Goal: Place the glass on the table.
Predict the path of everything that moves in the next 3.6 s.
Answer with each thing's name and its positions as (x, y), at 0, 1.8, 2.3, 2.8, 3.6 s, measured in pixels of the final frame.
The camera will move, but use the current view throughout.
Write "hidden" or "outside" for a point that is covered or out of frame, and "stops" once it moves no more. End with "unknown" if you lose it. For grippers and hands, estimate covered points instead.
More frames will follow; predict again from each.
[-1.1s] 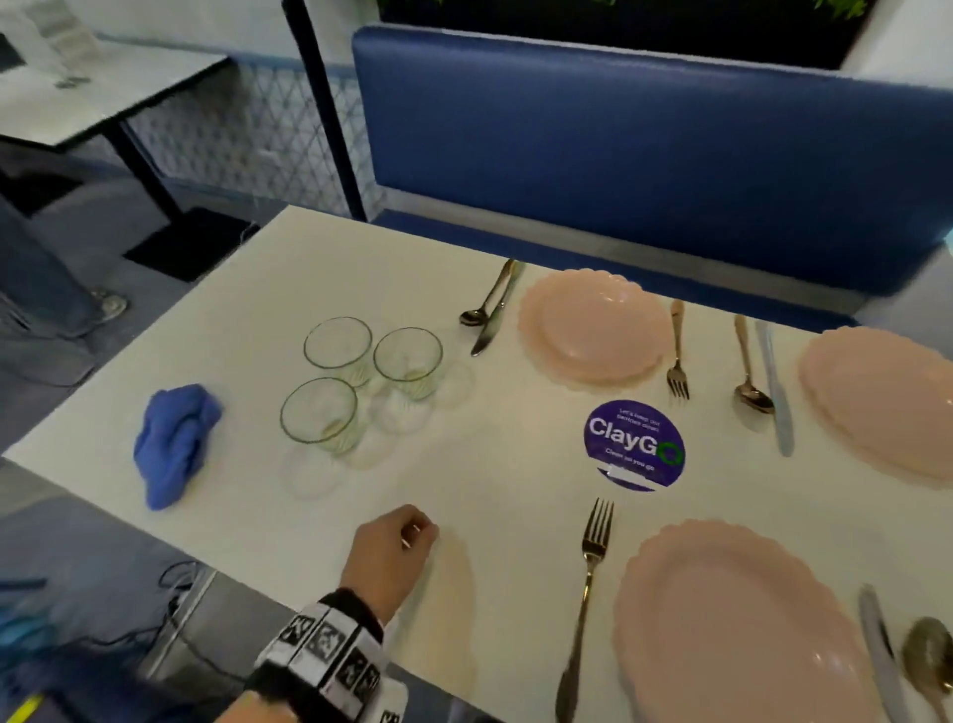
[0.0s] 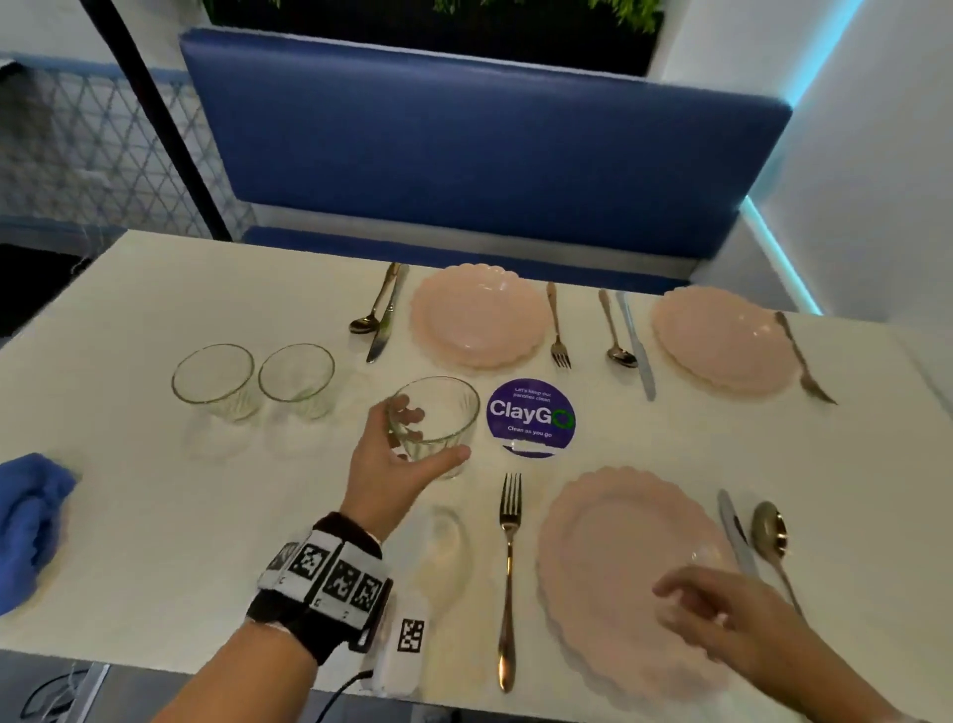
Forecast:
clear ribbed drinking glass: (301, 382) (301, 382) (394, 399) (534, 426) hidden

